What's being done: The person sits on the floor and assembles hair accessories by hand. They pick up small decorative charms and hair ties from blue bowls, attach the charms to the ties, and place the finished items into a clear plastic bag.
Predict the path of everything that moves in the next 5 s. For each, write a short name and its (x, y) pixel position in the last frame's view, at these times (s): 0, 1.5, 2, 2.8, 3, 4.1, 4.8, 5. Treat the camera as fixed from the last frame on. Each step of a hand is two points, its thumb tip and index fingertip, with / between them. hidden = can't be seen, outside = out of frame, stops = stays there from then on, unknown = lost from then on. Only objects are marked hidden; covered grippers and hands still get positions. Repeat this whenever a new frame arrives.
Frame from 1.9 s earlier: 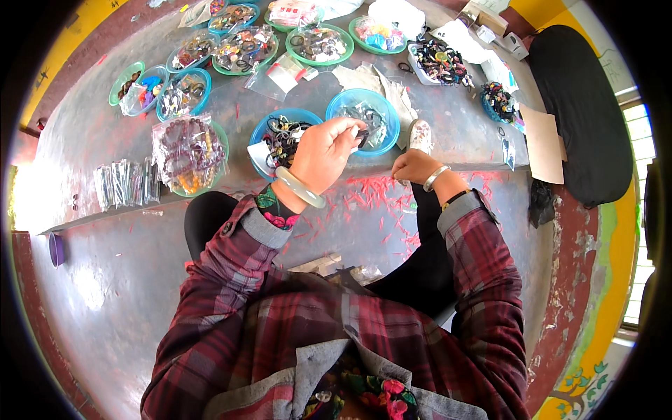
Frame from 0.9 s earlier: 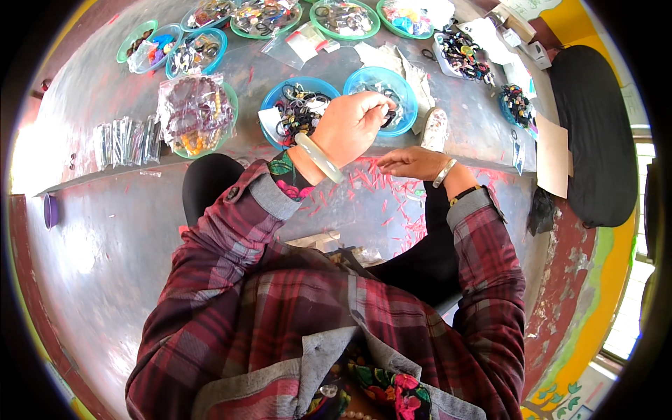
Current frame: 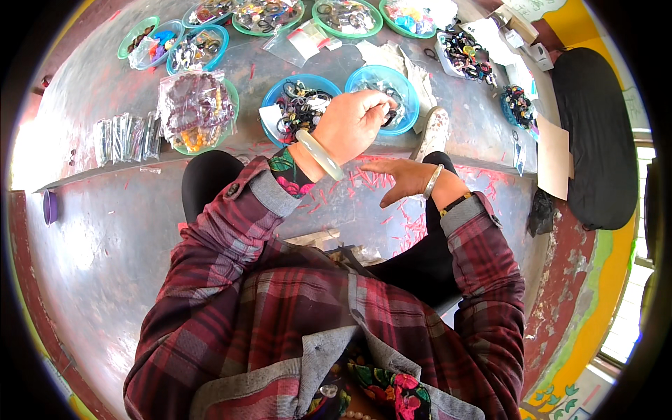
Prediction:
black hair tie with yellow charm: (388, 117) (384, 114) (380, 112) (387, 117) (391, 120) (398, 130) stops
small clear plastic bag: hidden hidden (374, 112) (389, 110) (394, 111) (399, 119) stops
left hand: (383, 104)/(391, 107) (377, 104)/(385, 104) (371, 93)/(383, 96) (371, 94)/(386, 96) (375, 98)/(391, 100) (387, 108)/(396, 109) stops
right hand: (385, 206)/(363, 167) (368, 189)/(357, 166) (406, 152)/(396, 143) (414, 119)/(409, 106) (415, 119)/(411, 106) (411, 121)/(411, 109) (416, 123)/(412, 115) (413, 124)/(409, 117)

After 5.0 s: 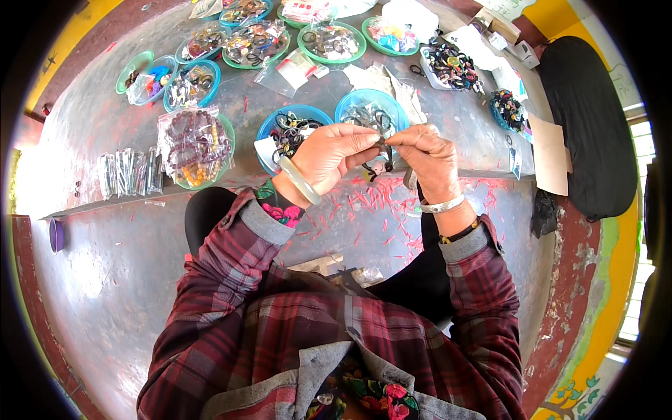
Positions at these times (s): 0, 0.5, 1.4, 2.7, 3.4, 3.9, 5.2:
black hair tie with yellow charm: (380, 160) (374, 148) (379, 157) (366, 127) (374, 138) (371, 132) (372, 151)
small clear plastic bag: (382, 146) (377, 136) (381, 141) (368, 128) (376, 134) stops
left hand: (368, 134)/(379, 134) (363, 130)/(373, 129) (369, 134)/(380, 135) (338, 108)/(351, 112) (356, 115)/(365, 125) (345, 113)/(356, 122) (359, 122)/(365, 114)
right hand: (395, 147)/(390, 142) (392, 142)/(389, 127) (395, 145)/(395, 139) (399, 130)/(391, 128) (409, 127)/(404, 128) (405, 127)/(400, 125) (394, 142)/(396, 140)

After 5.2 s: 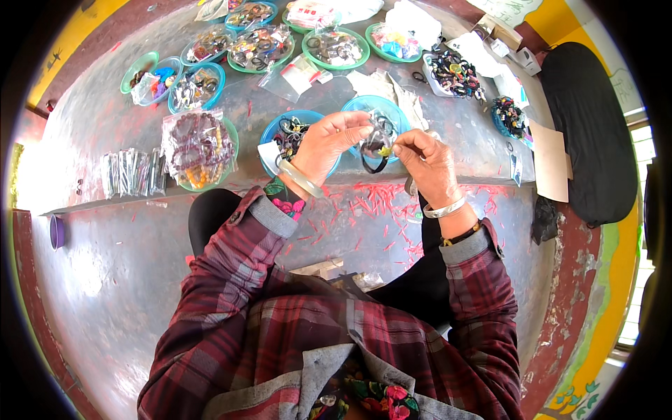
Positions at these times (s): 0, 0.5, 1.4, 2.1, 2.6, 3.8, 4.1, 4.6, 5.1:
black hair tie with yellow charm: (374, 156) (368, 166) (372, 169) (378, 171) (381, 179) (384, 155) (385, 159) (360, 165) (379, 153)
small clear plastic bag: (378, 135) (377, 139) (386, 146) (383, 149) (382, 154) (386, 154) (387, 156) (359, 160) (378, 151)
left hand: (362, 128)/(368, 121) (361, 129)/(367, 133) (376, 153)/(379, 151) (379, 162)/(382, 156) (383, 167)/(387, 161) (373, 151)/(376, 145) (377, 156)/(380, 148) (359, 141)/(360, 136) (295, 107)/(304, 104)
right hand: (396, 148)/(397, 146) (395, 148)/(396, 147) (390, 146)/(389, 143) (391, 145)/(390, 147) (388, 148)/(388, 148) (385, 152)/(386, 140) (388, 153)/(388, 145) (360, 175)/(359, 175) (384, 165)/(382, 169)

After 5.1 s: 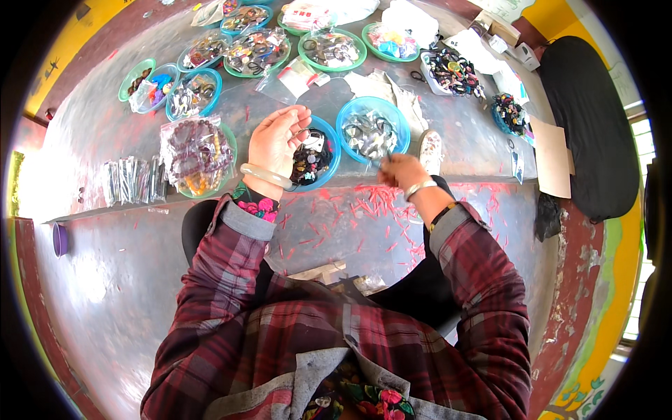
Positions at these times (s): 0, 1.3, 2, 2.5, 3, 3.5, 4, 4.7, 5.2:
small clear plastic bag with red strip: hidden hidden hidden (282, 168) (274, 143) (341, 174) (349, 141) (343, 116) (356, 122)
left hand: (291, 112)/(300, 109) (164, 116)/(172, 124) (174, 114)/(180, 123) (183, 109)/(189, 119) (199, 105)/(205, 107) (338, 184)/(345, 172) (336, 132)/(349, 134) (331, 136)/(338, 138) (340, 151)/(346, 147)
right hand: (383, 167)/(382, 171) (274, 174)/(283, 169) (282, 170)/(287, 172) (279, 163)/(285, 163) (282, 138)/(280, 143) (351, 169)/(350, 169) (360, 150)/(361, 139) (359, 145)/(357, 145) (367, 155)/(373, 156)

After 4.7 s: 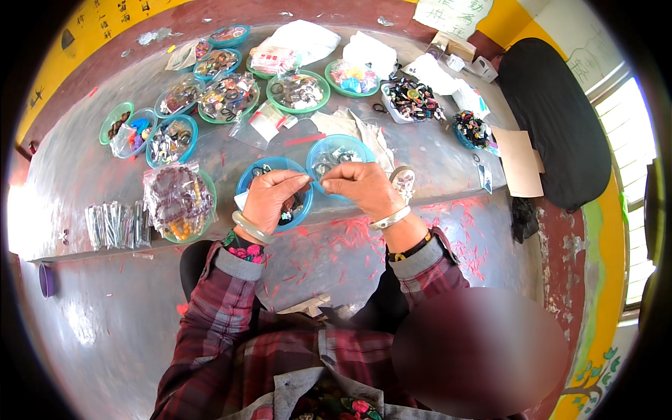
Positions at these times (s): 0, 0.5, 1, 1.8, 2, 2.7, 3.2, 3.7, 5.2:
small clear plastic bag with red strip: (311, 160) (323, 164) (321, 168) (330, 178) (330, 178) (329, 172) (328, 182) stops
left hand: (301, 179)/(308, 180) (311, 192)/(316, 187) (312, 189)/(317, 190) (321, 198)/(322, 193) (324, 200)/(326, 195) (320, 191)/(321, 190) (324, 195)/(321, 194) (323, 191)/(328, 188) (319, 191)/(322, 195)
right hand: (327, 184)/(325, 184) (335, 192)/(340, 193) (335, 195)/(335, 193) (340, 197)/(341, 197) (339, 198)/(346, 199) (343, 195)/(342, 195) (342, 196)/(343, 195) (345, 199)/(347, 199) (348, 183)/(343, 174)

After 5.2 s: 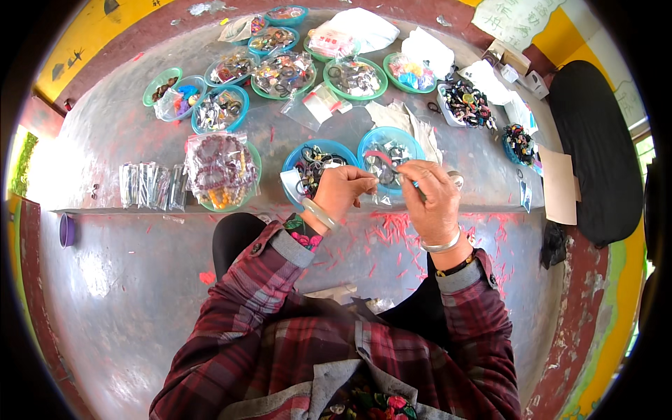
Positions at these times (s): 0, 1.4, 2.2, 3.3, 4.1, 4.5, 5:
small clear plastic bag with red strip: (385, 175) (396, 172) (389, 180) (389, 180) (391, 174) (379, 179) (362, 156)
left hand: (373, 180)/(375, 184) (372, 184)/(373, 186) (372, 176)/(380, 175) (371, 175)/(382, 174) (369, 171)/(375, 163) (377, 179)/(384, 176) (355, 158)/(360, 154)
right hand: (408, 177)/(405, 167) (410, 171)/(409, 171) (406, 175)/(396, 181) (409, 172)/(392, 175) (411, 177)/(405, 170) (390, 197)/(385, 192) (370, 178)/(364, 169)

